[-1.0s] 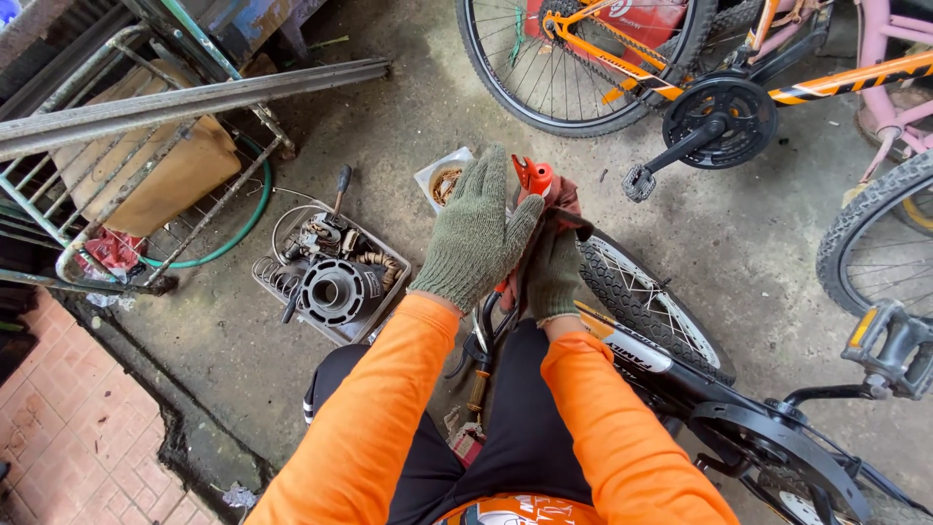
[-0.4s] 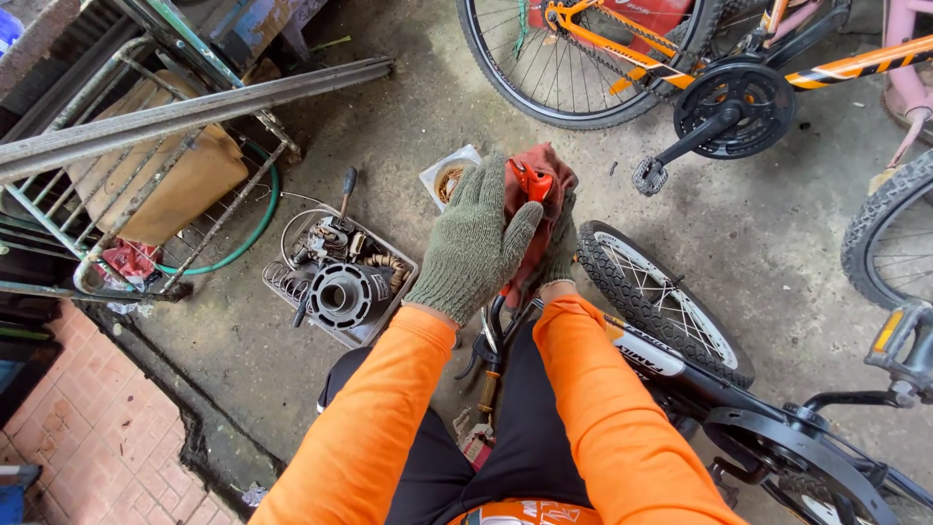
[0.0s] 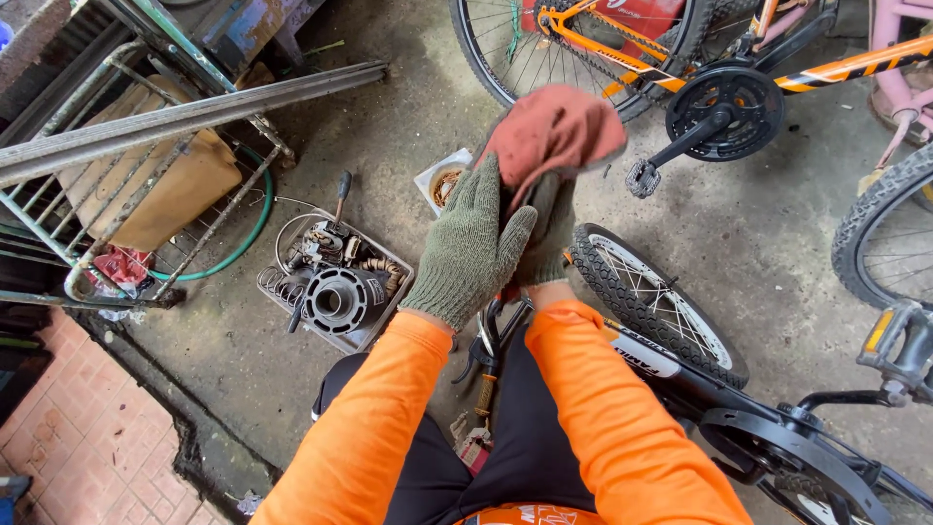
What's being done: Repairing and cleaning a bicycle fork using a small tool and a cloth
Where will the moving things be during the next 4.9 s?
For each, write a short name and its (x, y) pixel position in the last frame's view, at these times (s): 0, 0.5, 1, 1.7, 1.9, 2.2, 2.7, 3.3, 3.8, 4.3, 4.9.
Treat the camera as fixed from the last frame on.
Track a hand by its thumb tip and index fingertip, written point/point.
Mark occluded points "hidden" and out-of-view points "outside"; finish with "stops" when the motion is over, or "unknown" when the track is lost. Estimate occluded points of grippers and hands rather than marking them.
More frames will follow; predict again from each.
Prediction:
red cleaning cloth: (551, 139) (554, 193) (526, 157) (544, 158) (534, 176) (538, 255) (533, 267) (537, 268) (531, 265) (527, 349) (524, 300)
left hand: (535, 212)/(497, 159) (536, 210)/(500, 160) (536, 212)/(498, 159) (537, 212)/(500, 161) (544, 208)/(503, 159) (540, 214)/(507, 158) (545, 213)/(509, 164) (535, 213)/(511, 164) (520, 222)/(513, 167) (514, 228)/(520, 167) (517, 229)/(524, 167)
right hand: (530, 188)/(559, 166) (545, 185)/(571, 168) (533, 184)/(554, 172) (534, 201)/(542, 196) (535, 203)/(538, 201) (551, 226)/(541, 227) (522, 277)/(530, 285) (520, 295)/(520, 289) (517, 290)/(518, 277) (558, 337)/(559, 326) (510, 284)/(518, 272)

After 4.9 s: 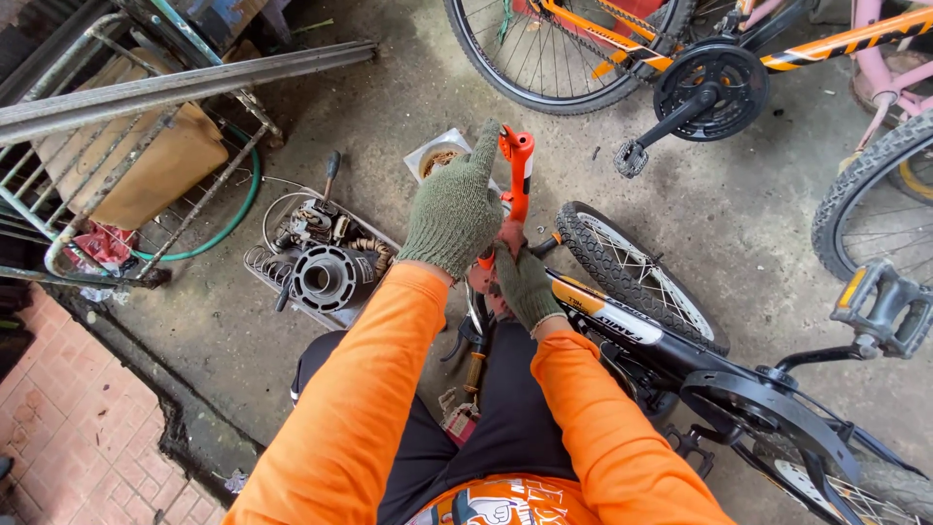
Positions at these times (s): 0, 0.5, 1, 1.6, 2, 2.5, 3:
red cleaning cloth: (499, 265) (500, 254) (500, 253) (507, 243) (519, 226) (500, 250) (507, 214)
left hand: (489, 189)/(495, 126) (486, 189)/(491, 131) (486, 189)/(492, 127) (522, 167)/(496, 124) (528, 172)/(495, 121) (520, 167)/(490, 117) (514, 162)/(489, 116)
right hand: (484, 248)/(494, 239) (478, 264)/(489, 255) (496, 261)/(499, 241) (499, 248)/(512, 236) (483, 272)/(496, 245) (490, 271)/(498, 244) (490, 234)/(496, 217)

